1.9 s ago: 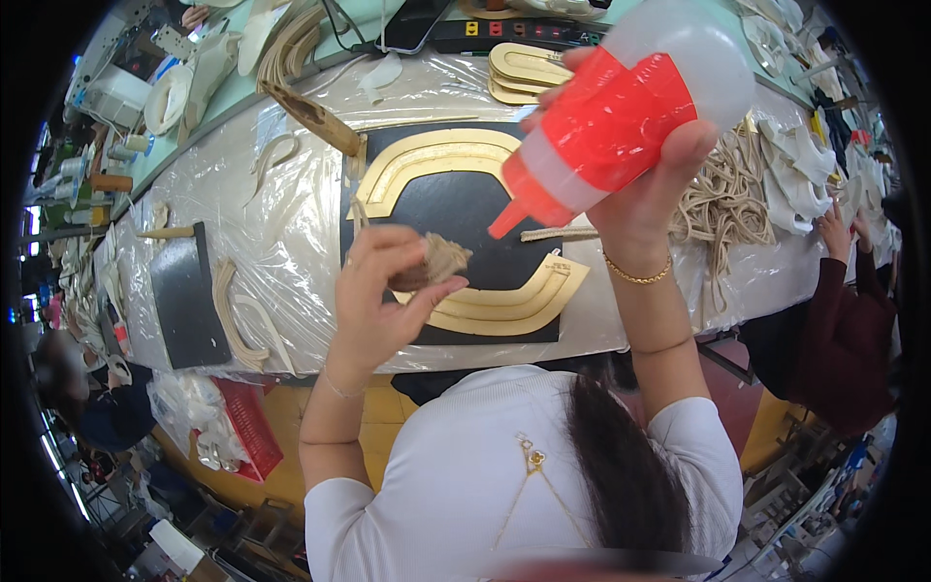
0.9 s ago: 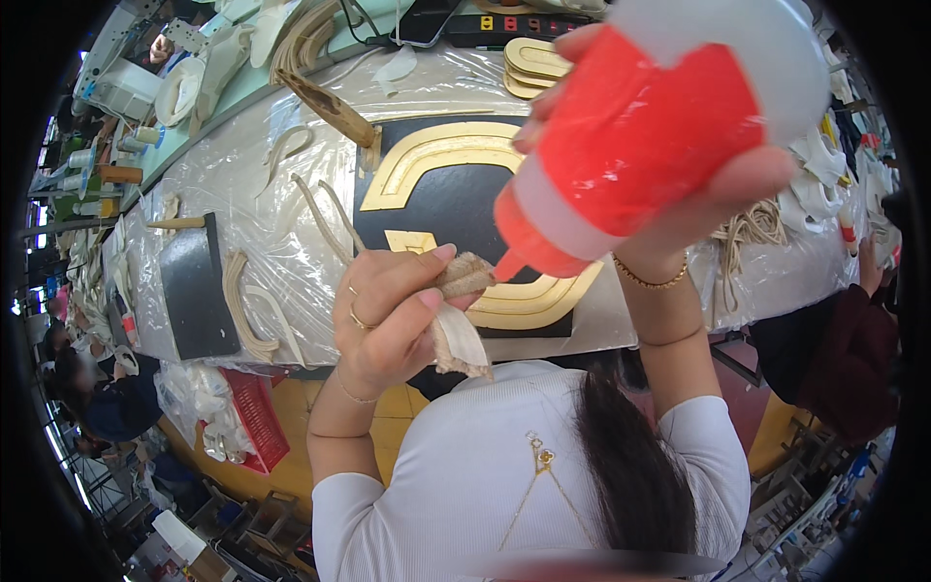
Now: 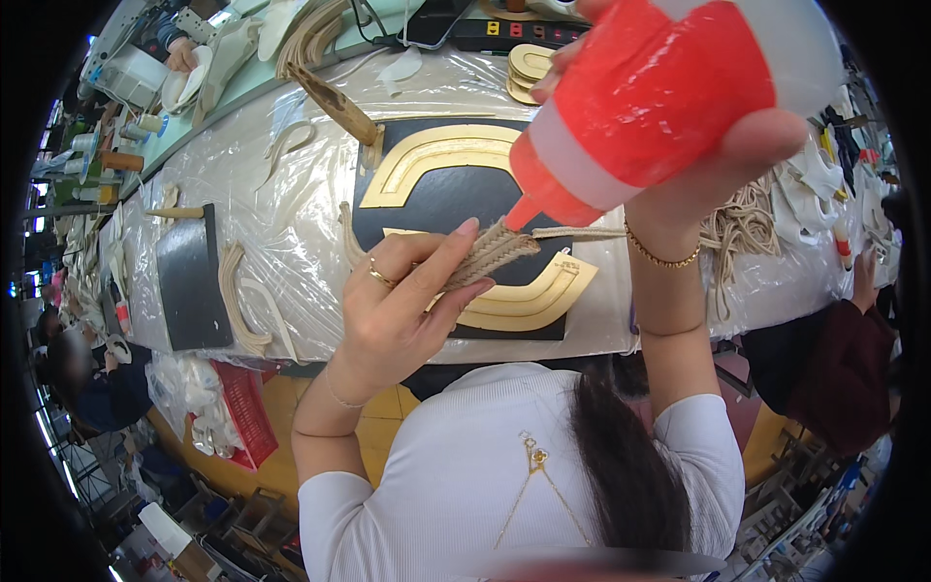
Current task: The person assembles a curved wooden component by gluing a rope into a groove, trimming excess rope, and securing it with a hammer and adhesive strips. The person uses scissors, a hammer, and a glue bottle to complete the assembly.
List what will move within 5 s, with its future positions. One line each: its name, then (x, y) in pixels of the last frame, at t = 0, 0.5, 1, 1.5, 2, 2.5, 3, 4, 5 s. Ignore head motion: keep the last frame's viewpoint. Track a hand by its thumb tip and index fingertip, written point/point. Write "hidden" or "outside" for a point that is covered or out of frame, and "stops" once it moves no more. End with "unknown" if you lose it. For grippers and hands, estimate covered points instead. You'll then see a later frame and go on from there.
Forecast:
glue bottle with red tape: (669, 95) (704, 124) (700, 149) (628, 128) (655, 135) (641, 140) (631, 136) (621, 181) (542, 116)
bunch of curved beige rope pieces: (444, 269) (445, 267) (301, 252) (315, 241) (281, 240) (320, 219) (230, 307) stops
curved off-white strip: (276, 310) (276, 310) (276, 310) (276, 310) (276, 310) (276, 310) (276, 310) (261, 242) (277, 263)
left hand: (481, 284)/(476, 223) (476, 286)/(472, 224) (324, 268)/(324, 225) (307, 235)/(280, 232) (274, 220)/(267, 228) (339, 215)/(315, 216) (221, 301)/(205, 303) (324, 235)/(274, 223) (424, 211)/(388, 178)
right hand: (857, 222)/outside (881, 242)/outside (779, 160)/(654, 89) (699, 123)/(583, 92) (711, 125)/(626, 95) (699, 124)/(610, 103) (689, 117)/(607, 94) (597, 193)/(630, 159) (510, 133)/(535, 105)

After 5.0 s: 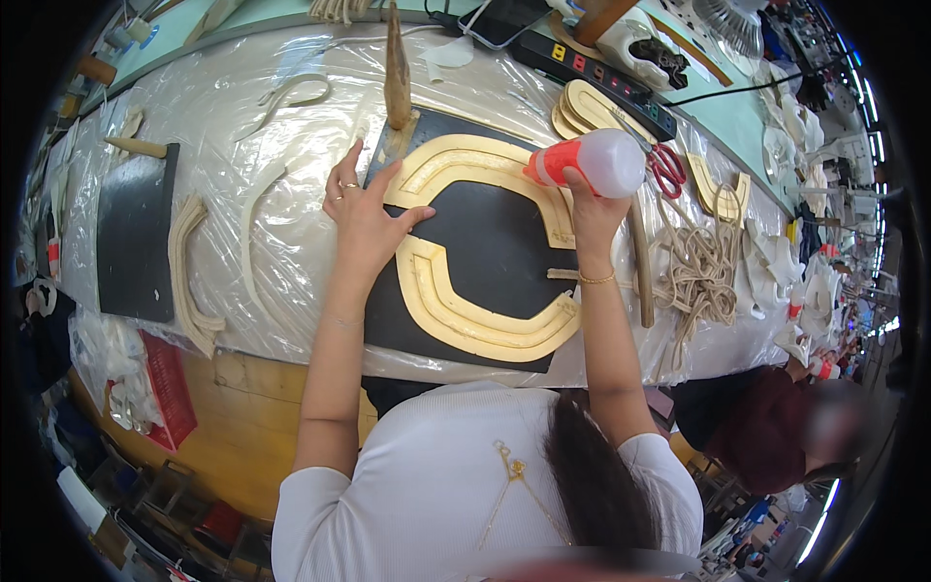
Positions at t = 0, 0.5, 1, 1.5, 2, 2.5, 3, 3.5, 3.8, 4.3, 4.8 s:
glue bottle with red tape: (589, 163) (461, 145) (634, 182) (654, 285) (633, 287) (576, 334) (494, 328) (613, 243) (647, 344) (648, 373) (648, 373)
curved off-white strip: (246, 237) (246, 237) (246, 237) (246, 237) (246, 237) (246, 237) (246, 237) (246, 237) (251, 215) (265, 224) (448, 258)
left hand: (428, 215)/(399, 168) (434, 215)/(402, 169) (432, 296)/(412, 215) (407, 317)/(390, 247) (408, 315)/(392, 247) (413, 316)/(398, 248) (419, 316)/(405, 250) (371, 261)/(338, 218) (264, 212)/(245, 218) (258, 196)/(249, 164) (446, 269)/(427, 176)
right hand: (555, 168)/(583, 148) (446, 163)/(456, 142) (660, 202)/(622, 155) (644, 292)/(655, 259) (596, 292)/(622, 262) (537, 352)/(571, 302) (449, 345)/(476, 289) (636, 241)/(617, 201) (636, 371)/(657, 326) (562, 345)/(564, 314) (541, 349)/(537, 327)

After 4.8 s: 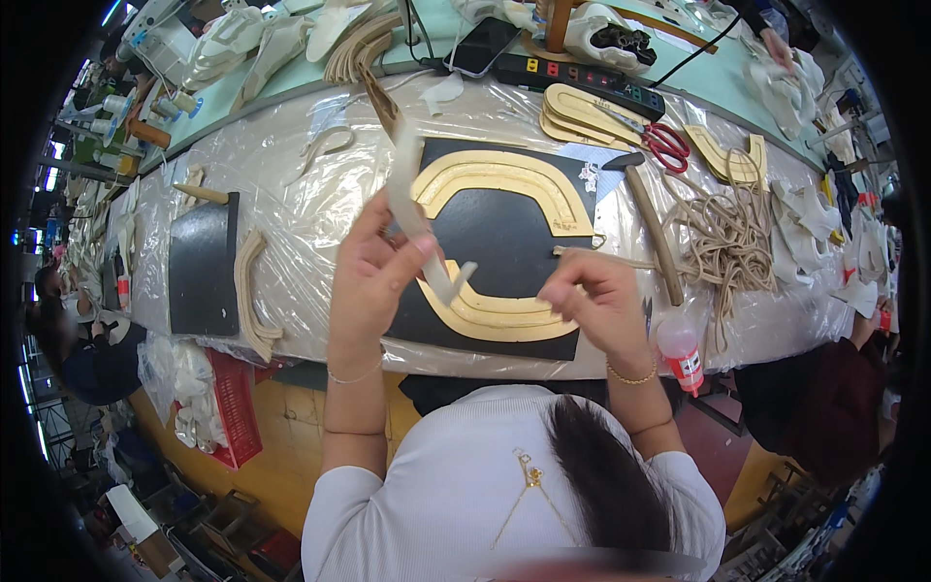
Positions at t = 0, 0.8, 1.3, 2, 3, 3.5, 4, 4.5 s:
curved off-white strip: (412, 221) (517, 272) (503, 269) (500, 222) (487, 196) (488, 187) (491, 195) (481, 174)
left hand: (428, 242)/(406, 176) (484, 303)/(494, 287) (505, 282)/(496, 262) (471, 245)/(467, 249) (455, 216)/(457, 216) (450, 216)/(455, 209) (453, 220)/(457, 214) (452, 196)/(446, 198)
right hand: (529, 309)/(526, 292) (549, 264)/(542, 226) (498, 290)/(494, 257) (545, 226)/(546, 228) (536, 207)/(537, 214) (542, 197)/(542, 205) (536, 205)/(540, 213) (519, 186)/(531, 194)

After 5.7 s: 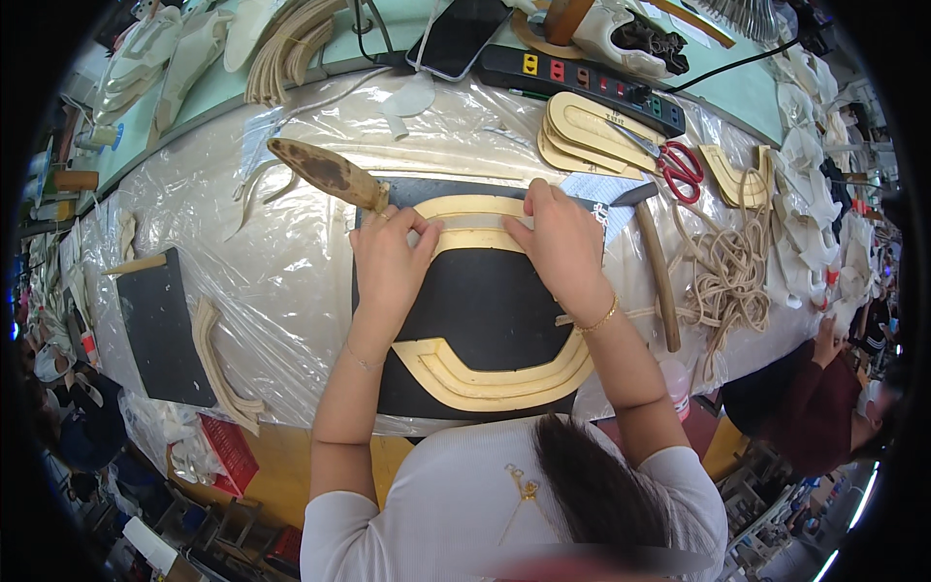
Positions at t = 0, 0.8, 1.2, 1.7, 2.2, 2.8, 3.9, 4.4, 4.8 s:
left hand: (436, 226)/(421, 236) (406, 246)/(391, 226) (404, 253)/(389, 233) (402, 259)/(384, 240) (422, 265)/(405, 240) (506, 278)/(502, 223) (521, 284)/(515, 226) (533, 282)/(534, 225) (532, 281)/(529, 223)
right hand: (518, 222)/(532, 212) (457, 271)/(455, 224) (437, 283)/(426, 236) (431, 297)/(414, 250) (497, 248)/(505, 204) (554, 247)/(558, 223) (550, 250)/(551, 244) (562, 254)/(563, 247) (562, 257)/(565, 253)

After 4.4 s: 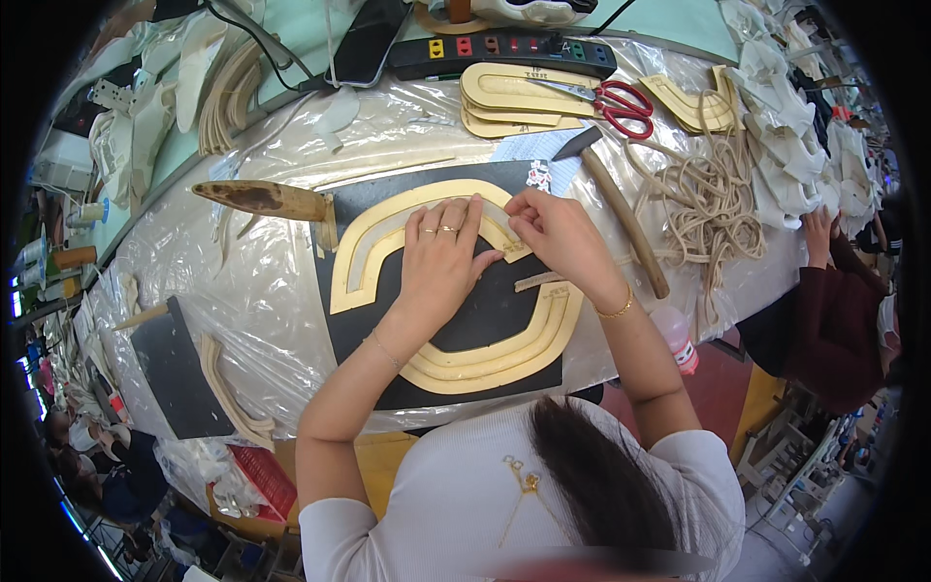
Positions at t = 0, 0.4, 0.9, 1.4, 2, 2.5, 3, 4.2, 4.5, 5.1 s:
curved off-white strip: (228, 221) (228, 221) (228, 221) (228, 221) (228, 211) (292, 361) (519, 331) (426, 375) (401, 375) (468, 399)
left hand: (494, 256)/(478, 199) (494, 255)/(474, 198) (494, 254)/(503, 210) (503, 258)/(511, 217) (232, 231)/(225, 231) (298, 316)/(296, 294) (493, 399)/(495, 369) (437, 355)/(331, 288) (432, 351)/(312, 307) (417, 389)/(412, 372)
right hand: (514, 221)/(515, 214) (515, 224)/(519, 219) (517, 228)/(537, 221) (524, 231)/(545, 213) (508, 252)/(520, 239) (406, 361)/(385, 328) (513, 219)/(472, 218) (472, 383)/(452, 312) (435, 354)/(404, 285) (521, 373)/(518, 359)

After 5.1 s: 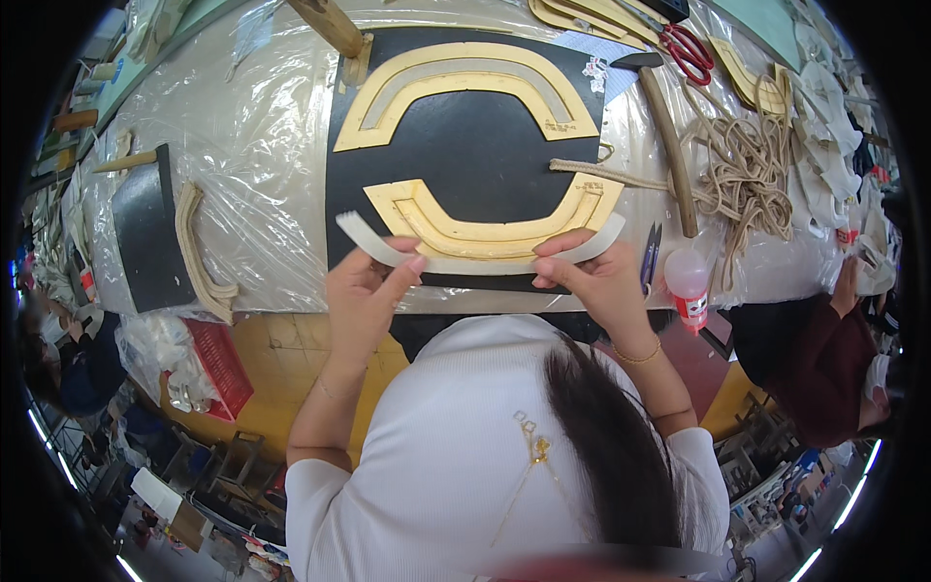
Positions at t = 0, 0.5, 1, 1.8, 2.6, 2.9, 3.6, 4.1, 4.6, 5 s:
curved off-white strip: (477, 266) (487, 252) (488, 248) (480, 248) (477, 249) (477, 250) (471, 246) (477, 246) stops
left hand: (413, 255)/(412, 235) (443, 243)/(426, 238) (444, 241)/(423, 237) (424, 237)/(407, 234) (415, 224)/(398, 222) (410, 227)/(381, 220) (413, 255)/(397, 214) (419, 252)/(405, 209) (517, 313)/(538, 271) (511, 311)/(536, 275)
right hand: (536, 264)/(536, 248) (535, 250)/(542, 236) (535, 249)/(538, 233) (535, 250)/(539, 223) (537, 250)/(541, 224) (534, 256)/(538, 228) (532, 246)/(534, 212) (541, 240)/(545, 209) (565, 232)/(574, 200) (569, 224)/(576, 192)

